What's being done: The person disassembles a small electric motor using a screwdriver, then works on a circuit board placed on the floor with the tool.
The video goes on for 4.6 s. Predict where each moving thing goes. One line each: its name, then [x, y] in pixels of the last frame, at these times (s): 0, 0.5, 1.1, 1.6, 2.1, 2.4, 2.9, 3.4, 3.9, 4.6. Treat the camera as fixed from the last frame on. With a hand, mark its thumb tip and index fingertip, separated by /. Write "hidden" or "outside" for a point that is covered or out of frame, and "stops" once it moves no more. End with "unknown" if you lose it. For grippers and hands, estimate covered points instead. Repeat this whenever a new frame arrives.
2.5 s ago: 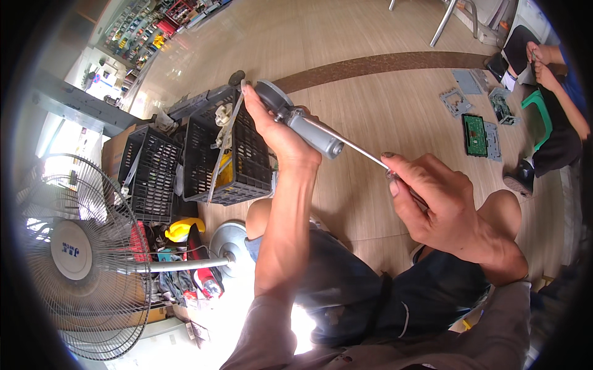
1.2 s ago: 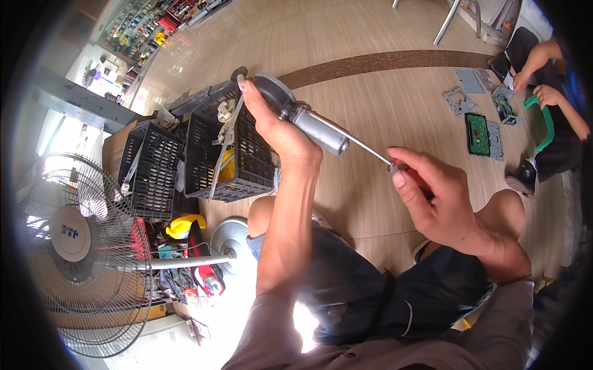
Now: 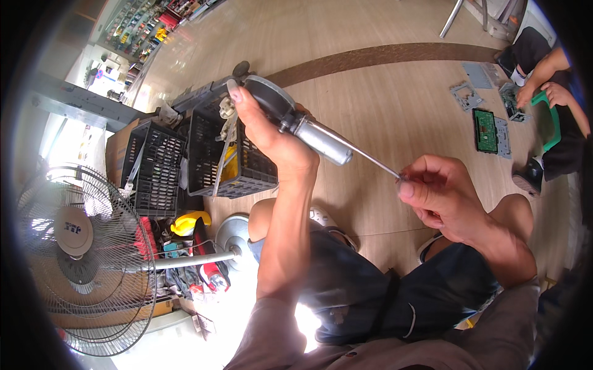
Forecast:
left hand: [229, 95]/[276, 91] [234, 99]/[277, 99] [237, 98]/[280, 99] [235, 98]/[276, 99] [232, 101]/[274, 101] [233, 101]/[278, 102] [231, 104]/[266, 97] [235, 106]/[266, 98] [246, 98]/[279, 96] [245, 98]/[278, 99]
right hand: [403, 181]/[396, 179] [398, 179]/[395, 180] [399, 182]/[397, 187] [395, 196]/[401, 181] [404, 180]/[391, 200] [396, 191]/[399, 176] [393, 192]/[393, 167] [403, 178]/[386, 184] [399, 190]/[390, 166] [394, 173]/[385, 179]

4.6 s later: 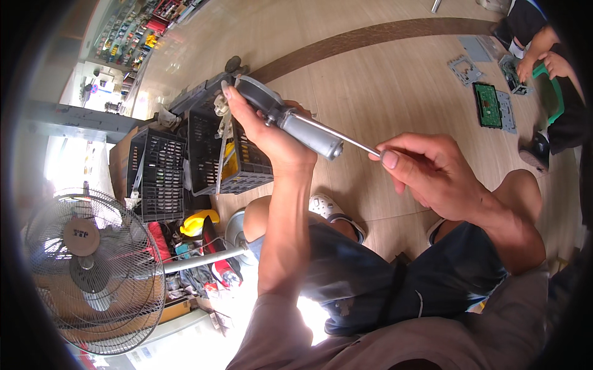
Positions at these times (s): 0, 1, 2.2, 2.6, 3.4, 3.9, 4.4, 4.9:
silver electric motor with round gearbox: [288, 118] [295, 96] [298, 97] [301, 96] [311, 100] [307, 102] [311, 97] [294, 99]
red-handled screwdriver: [374, 153] [385, 148] hidden [388, 142] [401, 149] [396, 155] [395, 150] [385, 152]
left hand: [226, 97]/[262, 92] [256, 86]/[292, 80] [255, 82]/[294, 83] [260, 80]/[292, 84] [277, 81]/[304, 88] [277, 80]/[294, 81] [284, 78]/[290, 78] [258, 81]/[279, 86]
right hand: [388, 159]/[380, 165] [401, 162]/[391, 145] unknown

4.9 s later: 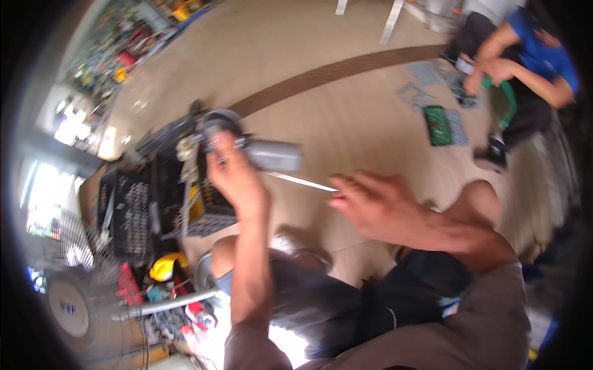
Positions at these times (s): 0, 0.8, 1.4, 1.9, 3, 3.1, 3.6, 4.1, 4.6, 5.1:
silver electric motor with round gearbox: [247, 148] [239, 148] [260, 141] [259, 139] [252, 138] [252, 138] [252, 139] [240, 136] [236, 149] [245, 149]
red-handled screwdriver: [329, 189] [314, 187] [327, 166] [322, 140] [326, 148] [326, 147] [326, 151] [316, 165] [316, 182] [321, 192]
left hand: [215, 133]/[234, 136] [211, 135]/[223, 133] [226, 131]/[248, 134] [226, 130]/[252, 136] [218, 131]/[247, 131] [219, 131]/[247, 131] [219, 130]/[247, 130] [206, 128]/[234, 128] [202, 138]/[225, 138] [213, 134]/[229, 131]
right hand: [339, 202]/[340, 184] [328, 203]/[326, 189] [341, 164]/[334, 137] [348, 128]/[348, 99] [344, 152]/[359, 131] [344, 149]/[359, 128] [342, 155]/[360, 137] [340, 180]/[342, 159] [342, 180]/[334, 197] [333, 205]/[333, 182]

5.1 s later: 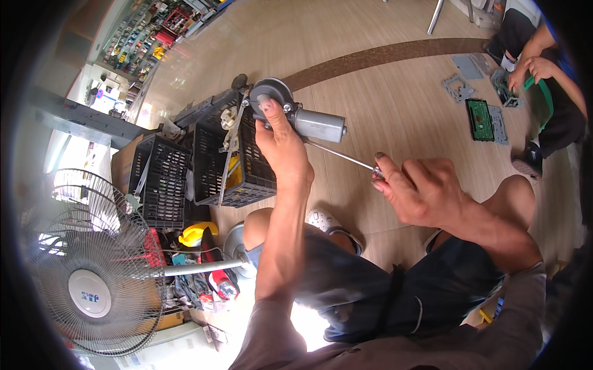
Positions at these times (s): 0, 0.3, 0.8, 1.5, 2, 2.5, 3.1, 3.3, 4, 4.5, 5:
silver electric motor with round gearbox: [296, 117] [289, 119] [303, 117] [298, 109] [307, 109] [307, 108] [307, 107] [307, 106] [316, 108] [317, 105] [311, 117]
red-handled screwdriver: [371, 168] [372, 162] [377, 159] [389, 134] [388, 130] [385, 132] [386, 129] [386, 129] [388, 131] [391, 139] [380, 154]
left hand: [264, 99]/[279, 99] [258, 103]/[277, 102] [272, 98]/[291, 102] [273, 102]/[299, 98] [276, 97]/[303, 98] [274, 95]/[301, 98] [273, 94]/[301, 96] [273, 93]/[300, 96] [287, 87]/[312, 99] [288, 83]/[308, 97] [285, 93]/[299, 100]
right hand: [380, 183]/[384, 159] [387, 158]/[383, 178] [386, 171]/[381, 153] [404, 140]/[399, 130] [402, 138]/[397, 126] [401, 139]/[396, 127] [400, 136]/[396, 125] [401, 137]/[396, 125] [404, 142]/[401, 130] [395, 142]/[398, 140] [386, 150]/[388, 163]

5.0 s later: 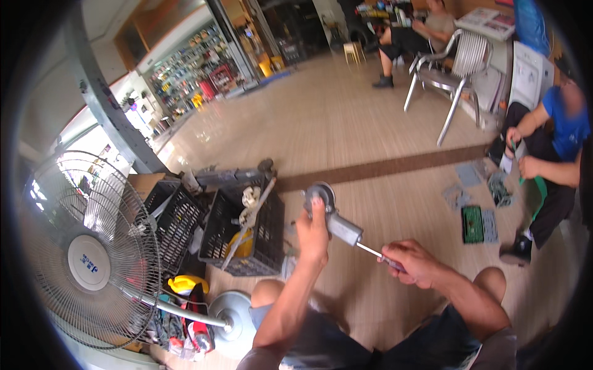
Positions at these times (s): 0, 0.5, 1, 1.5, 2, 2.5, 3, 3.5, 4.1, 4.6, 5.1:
silver electric motor with round gearbox: [332, 219] [329, 218] [318, 219] [318, 209] [329, 216] [318, 218] [309, 225] [317, 223] [316, 231] [320, 229] [315, 234]
red-handled screwdriver: [378, 254] [374, 254] [370, 253] [369, 246] [366, 247] [365, 255] [346, 260] [356, 257] [362, 267] [363, 265] [357, 263]
left hand: [318, 197]/[326, 205] [312, 199]/[322, 205] [297, 200]/[310, 205] [296, 190]/[307, 193] [312, 195]/[319, 200] [301, 196]/[309, 202] [294, 202]/[300, 210] [303, 200]/[311, 206] [299, 208]/[313, 216] [307, 205]/[317, 217] [302, 214]/[315, 227]
right hand: [383, 251]/[383, 261] [381, 261]/[382, 251] [374, 259]/[371, 247] [372, 249]/[367, 245] [377, 258]/[374, 246] [363, 261]/[358, 253] [352, 265]/[347, 252] [361, 259]/[356, 254] [365, 262]/[352, 267] [367, 276]/[366, 263] [368, 272]/[366, 266]

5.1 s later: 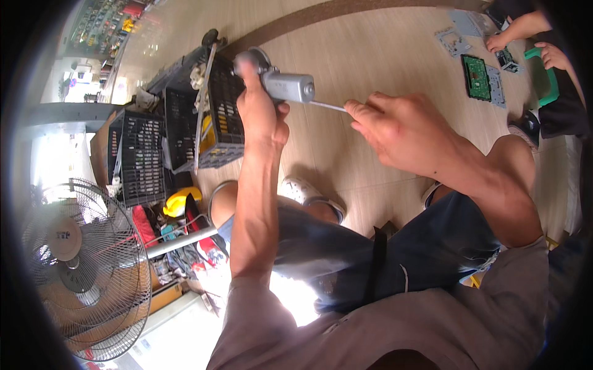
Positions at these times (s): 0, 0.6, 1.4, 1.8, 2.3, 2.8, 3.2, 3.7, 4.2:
silver electric motor with round gearbox: [271, 81] [291, 72] [295, 71] [279, 72] [253, 78] [274, 82] [264, 80] [260, 59] [260, 64]
red-handled screwdriver: [342, 109] [371, 68] [374, 74] [364, 96] [347, 105] [348, 122] [403, 42] [380, 48] [361, 63]
left hand: [244, 61]/[269, 73] [259, 57]/[289, 61] [262, 58]/[287, 61] [243, 58]/[272, 63] [225, 58]/[241, 71] [252, 58]/[260, 68] [251, 56]/[253, 57] [274, 48]/[265, 52] [272, 52]/[261, 54]
right hand: [362, 121]/[357, 113] [399, 22]/[390, 33] [394, 59]/[392, 60] [384, 107]/[385, 86] [374, 119]/[362, 101] [364, 126]/[362, 123] [413, 52]/[407, 54] [407, 68]/[399, 43] [392, 86]/[386, 52]

